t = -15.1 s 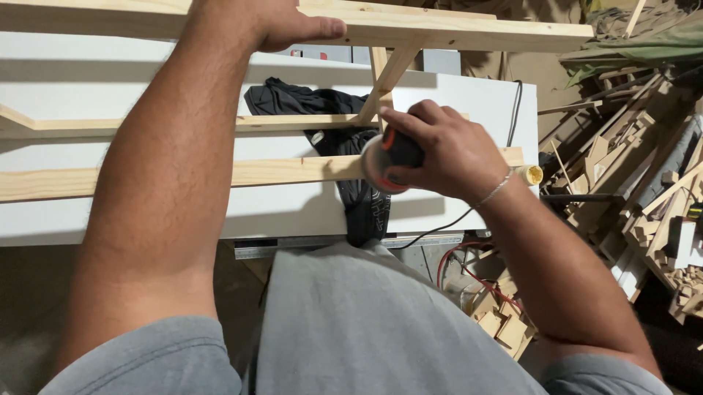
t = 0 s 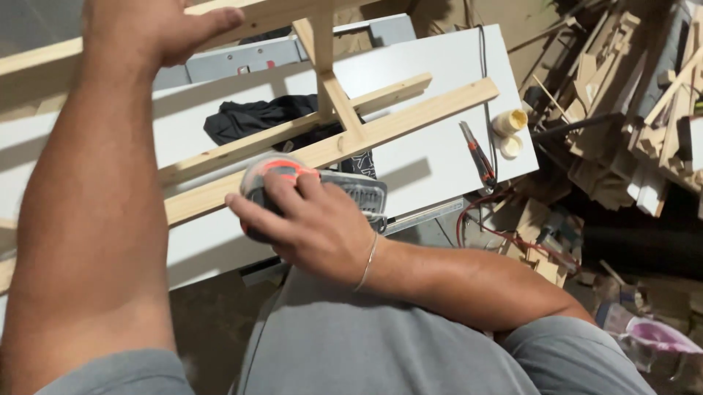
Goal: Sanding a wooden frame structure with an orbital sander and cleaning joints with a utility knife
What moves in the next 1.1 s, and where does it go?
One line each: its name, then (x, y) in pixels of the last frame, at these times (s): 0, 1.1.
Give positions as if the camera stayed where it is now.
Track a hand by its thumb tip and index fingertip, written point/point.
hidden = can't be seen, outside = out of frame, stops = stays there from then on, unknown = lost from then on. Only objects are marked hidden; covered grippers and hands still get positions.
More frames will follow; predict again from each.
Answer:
black and orange orbital sander: (288, 195) (356, 172)
left hand: (239, 15)/(180, 20) (254, 22)/(186, 59)
right hand: (264, 219)/(235, 197) (346, 189)/(355, 149)

